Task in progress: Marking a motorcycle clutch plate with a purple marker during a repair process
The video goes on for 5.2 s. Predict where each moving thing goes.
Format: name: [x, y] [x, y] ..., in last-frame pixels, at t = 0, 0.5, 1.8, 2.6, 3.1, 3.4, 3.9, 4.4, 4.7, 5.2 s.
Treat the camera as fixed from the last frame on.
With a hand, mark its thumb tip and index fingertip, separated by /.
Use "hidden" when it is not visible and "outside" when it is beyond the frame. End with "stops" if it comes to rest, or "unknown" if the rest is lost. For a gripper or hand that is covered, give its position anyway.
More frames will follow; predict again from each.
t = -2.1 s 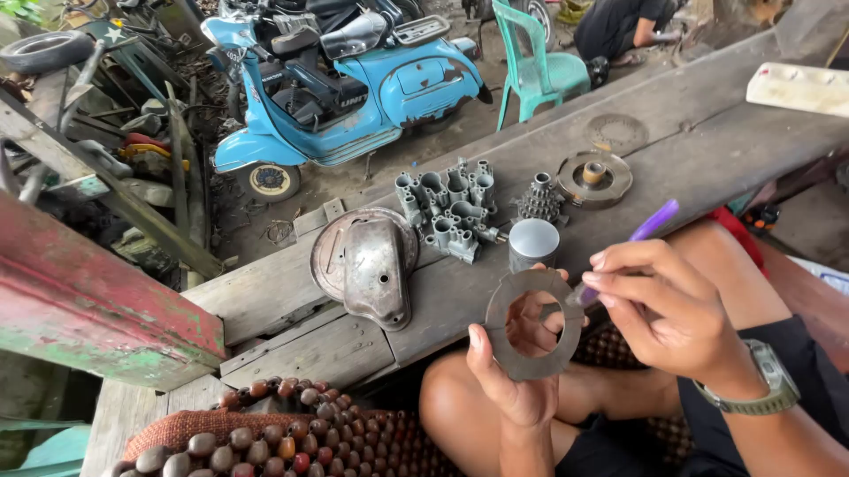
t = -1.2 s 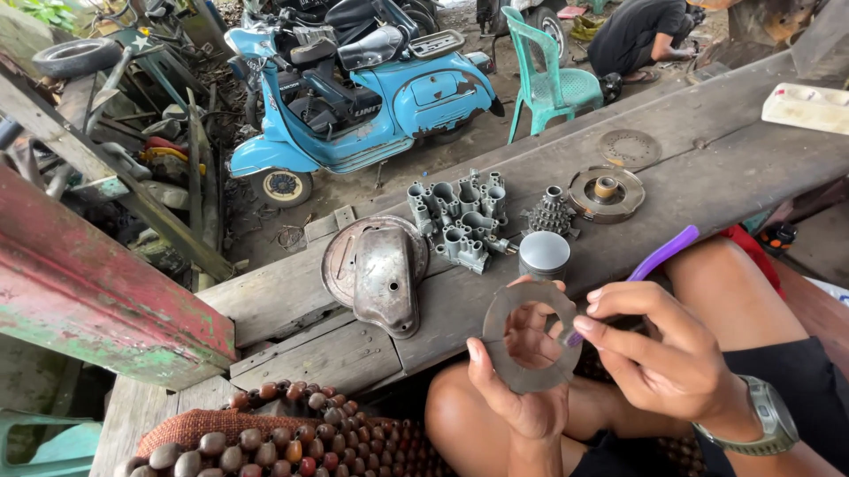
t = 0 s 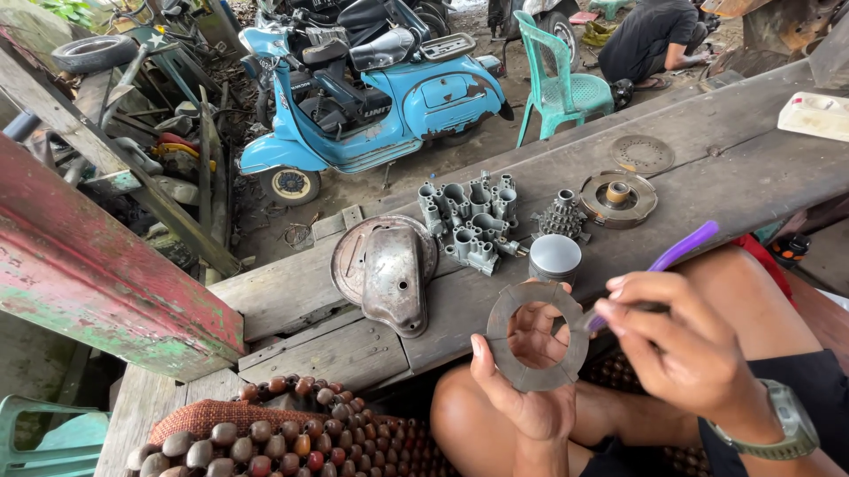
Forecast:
ring-shaped metal clutch plate: [537, 335] [536, 335] [539, 337] [548, 340] [577, 352] [576, 347] [556, 361] [546, 362] [575, 356] [664, 378]
purple toothbrush-like tool: [646, 276] [639, 280] [639, 283] [676, 260] [704, 262] [697, 265] [681, 280] [675, 285] [682, 286] [782, 302]
left hand: [471, 342]/[529, 286] [470, 342]/[528, 290] [475, 343]/[532, 288] [480, 337]/[544, 296] [504, 348]/[571, 298] [503, 345]/[570, 289] [483, 371]/[543, 297] [473, 372]/[531, 301] [504, 366]/[564, 305] [584, 368]/[658, 325]
right hand: [614, 319]/[606, 313] [603, 338]/[600, 333] [607, 340]/[598, 331] [639, 317]/[632, 303] [658, 322]/[651, 303] [650, 326]/[645, 313] [654, 344]/[638, 323] [649, 335]/[641, 315] [654, 340]/[641, 321] [758, 372]/[738, 351]

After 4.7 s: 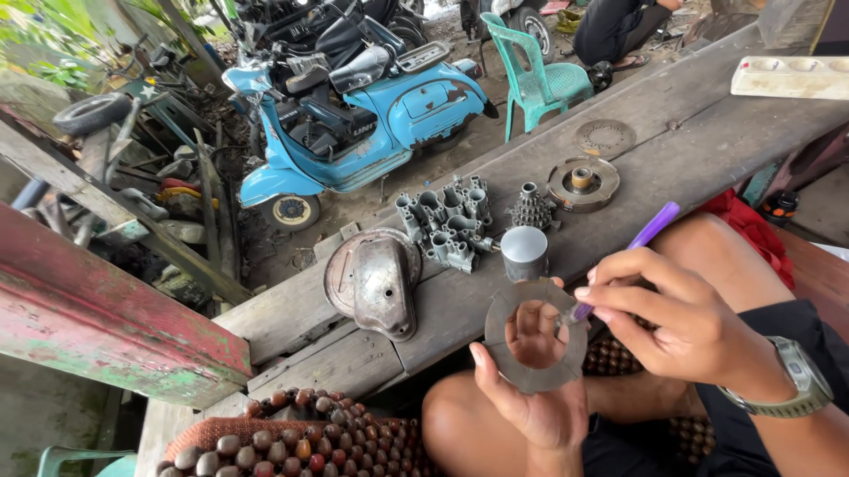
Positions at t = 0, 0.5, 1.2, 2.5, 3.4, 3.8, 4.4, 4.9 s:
ring-shaped metal clutch plate: [536, 335] [629, 348] [653, 313] [730, 285] [742, 261] [715, 231] [693, 261] [700, 270]
purple toothbrush-like tool: [621, 261] [717, 266] [760, 277] [782, 285] [770, 205] [734, 206] [725, 215] [716, 220]
left hand: [473, 351]/[523, 290] [555, 346]/[621, 298] [590, 322]/[624, 266] [721, 290]/[669, 240] [738, 246]/[716, 218] [720, 230]/[703, 201] [706, 271]/[687, 227] [709, 272]/[691, 229]
right hand: [603, 313]/[587, 296] [703, 332]/[679, 315] [733, 326]/[728, 312] [759, 320]/[755, 309] [742, 229]/[747, 212] [721, 222]/[727, 206] [706, 236]/[709, 220] [704, 242]/[716, 224]

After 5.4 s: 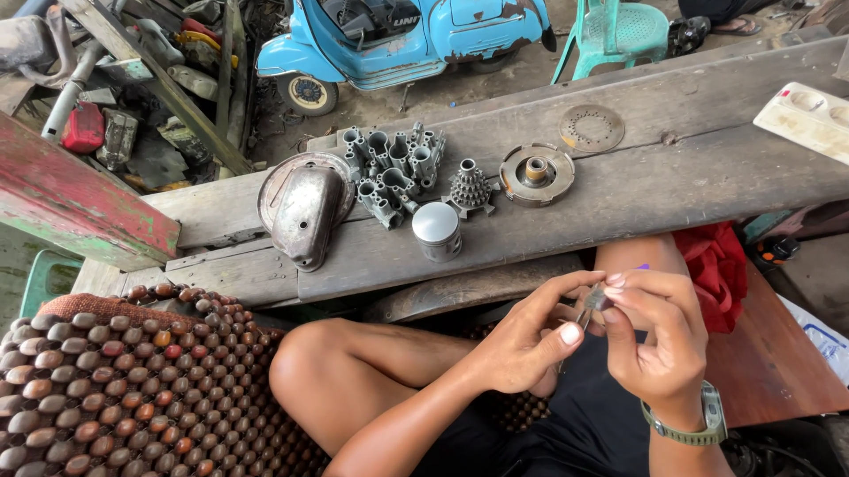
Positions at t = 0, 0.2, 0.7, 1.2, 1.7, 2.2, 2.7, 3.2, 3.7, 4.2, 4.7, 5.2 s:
ring-shaped metal clutch plate: [582, 315] [584, 311] [583, 311] [583, 315] [583, 321] [582, 323] [583, 325] [586, 331] [593, 310] [661, 319] [676, 325] [692, 308]
purple toothbrush-like tool: [622, 281] [619, 283] [619, 283] [611, 298] [620, 288] [619, 287] [620, 290] [623, 290] [628, 277] [704, 268] [737, 263] [733, 253]
left hand: [578, 335]/[598, 278] [579, 334]/[596, 274] [578, 338]/[595, 274] [577, 339]/[593, 275] [576, 344]/[593, 277] [579, 348]/[591, 273] [579, 356]/[590, 275] [582, 359]/[595, 279] [586, 340]/[596, 270] [658, 346]/[659, 284] [666, 347]/[665, 286] [692, 329]/[683, 271]
right hand: [604, 303]/[618, 290] [611, 294]/[624, 281] [614, 290]/[627, 275] [603, 305]/[618, 293] [613, 295]/[627, 276] [609, 295]/[625, 281] [609, 298]/[626, 282] [612, 297]/[630, 279] [618, 286]/[637, 267] [694, 284]/[714, 269] [708, 292]/[723, 279] [713, 285]/[734, 270]

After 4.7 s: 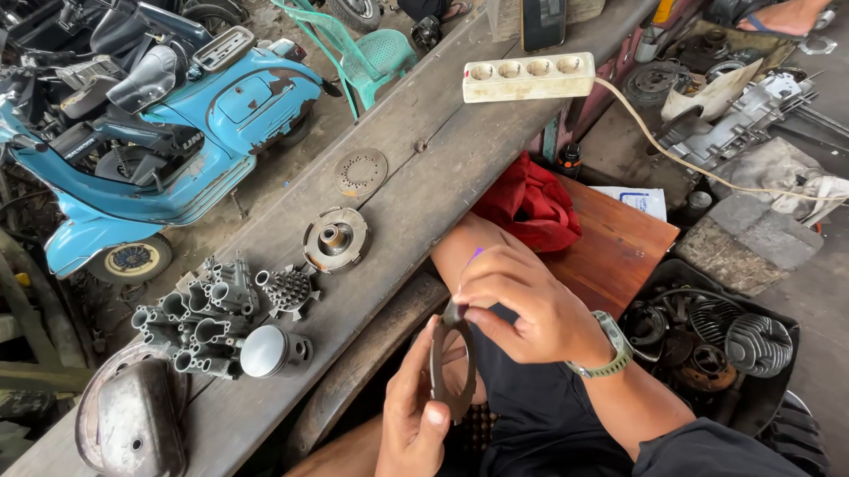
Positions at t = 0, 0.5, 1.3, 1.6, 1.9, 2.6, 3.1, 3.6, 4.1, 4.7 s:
ring-shaped metal clutch plate: [454, 364] [451, 347] [449, 270] [430, 274] [434, 283] [459, 337] [486, 346] [495, 346] [508, 354] [506, 364]
purple toothbrush-like tool: [467, 281] [463, 272] [483, 221] [479, 205] [485, 215] [512, 254] [536, 249] [544, 253] [550, 261] [555, 269]
left hand: [443, 403]/[440, 324] [443, 383]/[443, 305] [423, 284]/[452, 231] [389, 284]/[428, 234] [401, 299]/[434, 243] [421, 356]/[457, 281] [459, 367]/[491, 297] [468, 357]/[499, 296] [486, 371]/[510, 297] [480, 378]/[509, 304]
right hand: [465, 316]/[462, 304] [469, 304]/[467, 290] [489, 234]/[486, 218] [468, 233]/[463, 218] [468, 247]/[466, 232] [504, 287]/[501, 272] [527, 284]/[521, 270] [537, 288]/[528, 273] [540, 299]/[537, 285] [543, 307]/[540, 291]

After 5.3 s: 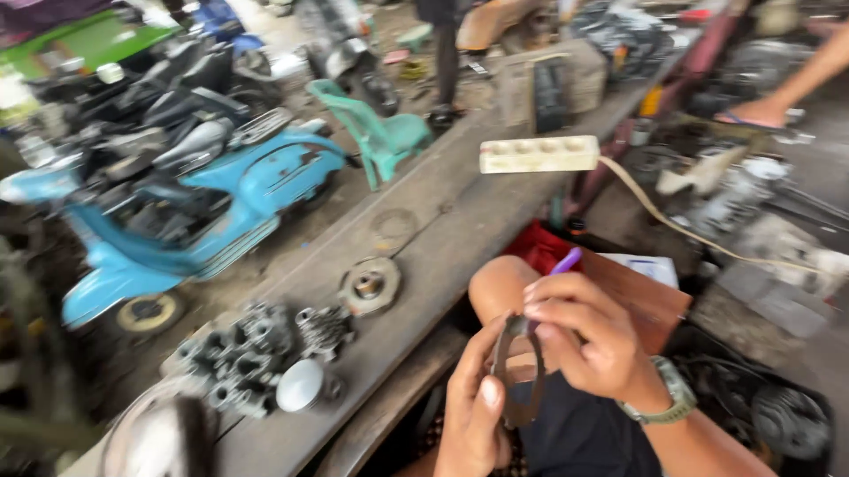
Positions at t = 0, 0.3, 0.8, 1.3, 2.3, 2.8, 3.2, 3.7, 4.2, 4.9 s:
ring-shaped metal clutch plate: [517, 370] [459, 363] [443, 345] [457, 341] [442, 357] [447, 358] [446, 358] [451, 365] [457, 368] [459, 365]
purple toothbrush-like tool: [550, 282] [492, 273] [461, 270] [481, 261] [465, 259] [462, 276] [460, 276] [461, 285] [466, 282] [470, 282]
left hand: [496, 382]/[513, 320] [428, 382]/[452, 312] [417, 356]/[440, 301] [437, 352]/[453, 297] [405, 370]/[440, 309] [409, 367]/[439, 309] [405, 363]/[438, 307] [415, 367]/[442, 307] [434, 382]/[445, 312] [436, 379]/[452, 313]
right hand: [539, 325]/[534, 312] [481, 325]/[472, 307] [458, 319]/[448, 309] [475, 300]/[467, 283] [456, 305]/[445, 289] [458, 319]/[444, 302] [453, 316]/[442, 294] [459, 318]/[448, 298] [465, 316]/[456, 299] [466, 321]/[458, 303]

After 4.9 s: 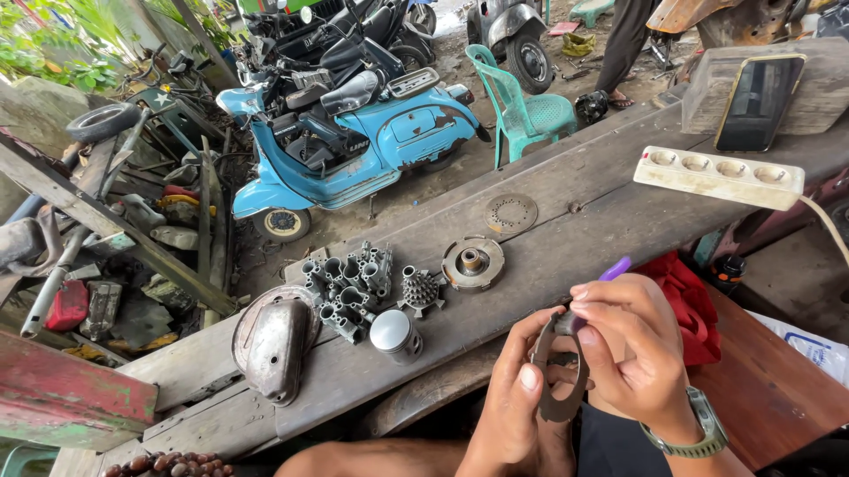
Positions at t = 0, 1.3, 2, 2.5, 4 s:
purple toothbrush-like tool: [596, 290] [591, 295] [606, 286] [608, 302] [621, 287]
right hand: [579, 327]/[578, 307] [568, 340]/[574, 324] [583, 326]/[584, 311] [577, 351]/[581, 339] [599, 327]/[599, 307]

